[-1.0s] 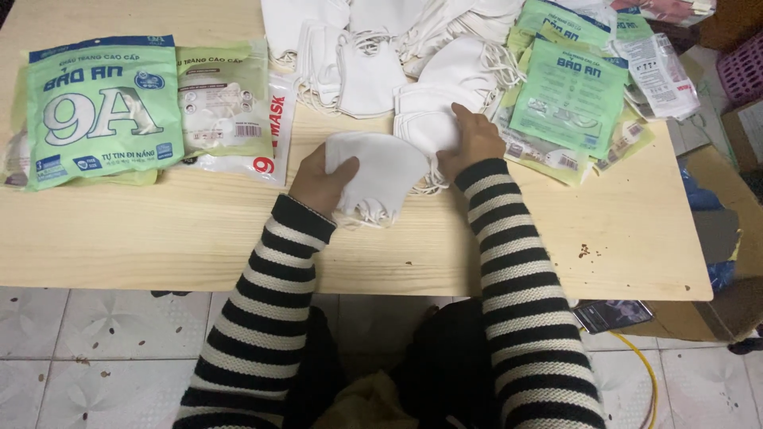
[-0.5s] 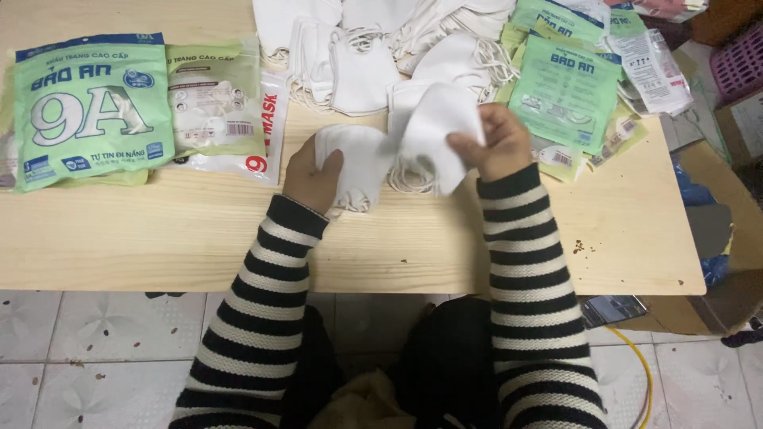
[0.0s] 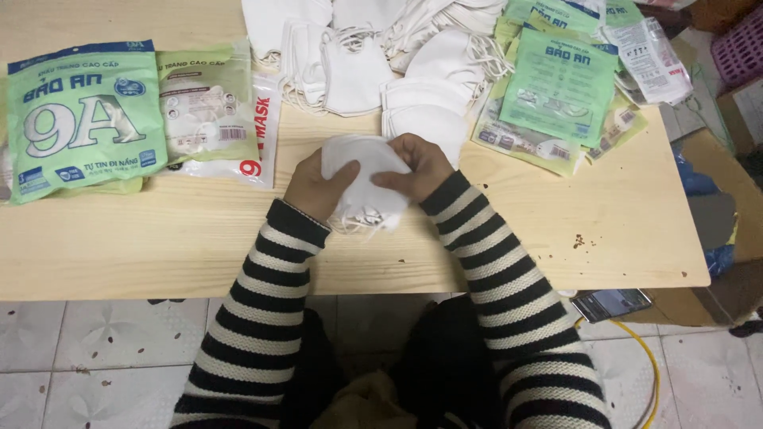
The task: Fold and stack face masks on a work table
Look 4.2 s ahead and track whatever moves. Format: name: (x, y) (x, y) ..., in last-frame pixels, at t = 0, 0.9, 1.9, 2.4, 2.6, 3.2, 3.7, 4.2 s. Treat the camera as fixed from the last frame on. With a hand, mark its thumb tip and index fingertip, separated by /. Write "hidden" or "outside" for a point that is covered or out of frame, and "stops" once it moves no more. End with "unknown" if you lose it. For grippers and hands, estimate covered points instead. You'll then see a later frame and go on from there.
white face mask: (427, 129) (415, 130) (381, 173) (380, 175) (375, 175) (380, 179) (374, 178) (363, 174)
white face mask: hidden hidden (450, 133) (450, 133) (450, 133) (450, 133) (422, 129) (415, 132)
left hand: (361, 160)/(356, 154) (349, 165)/(346, 150) (348, 150)/(347, 135) (354, 138)/(370, 142) (350, 147)/(355, 146) (344, 133)/(357, 155) (354, 162)/(349, 145) (344, 156)/(337, 140)
right hand: (372, 180)/(381, 157) (409, 153)/(445, 101) (382, 159)/(393, 144) (378, 155)/(379, 132) (380, 151)/(382, 127) (396, 147)/(396, 148) (411, 145)/(437, 107) (414, 151)/(438, 125)

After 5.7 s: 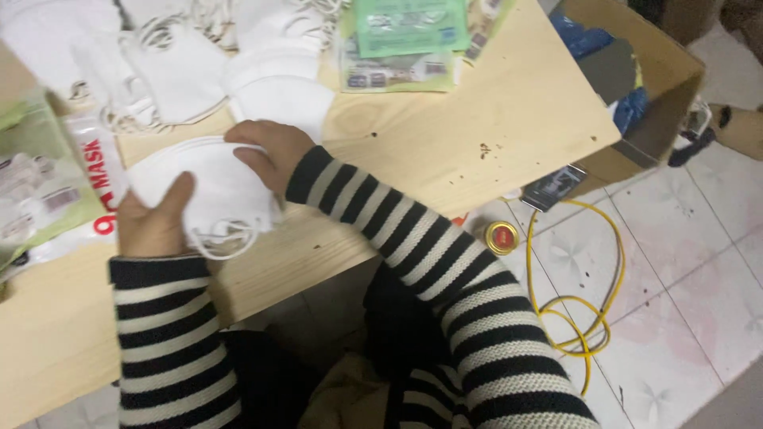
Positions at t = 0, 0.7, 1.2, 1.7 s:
stack of white face masks: (207, 191) (214, 181) (228, 178) (209, 176)
left hand: (193, 177)/(164, 140) (127, 166)/(181, 162) (130, 174)/(153, 144) (185, 175)/(180, 157)
right hand: (237, 150)/(228, 138) (246, 205)/(239, 168) (252, 195)/(247, 178) (257, 148)/(223, 113)

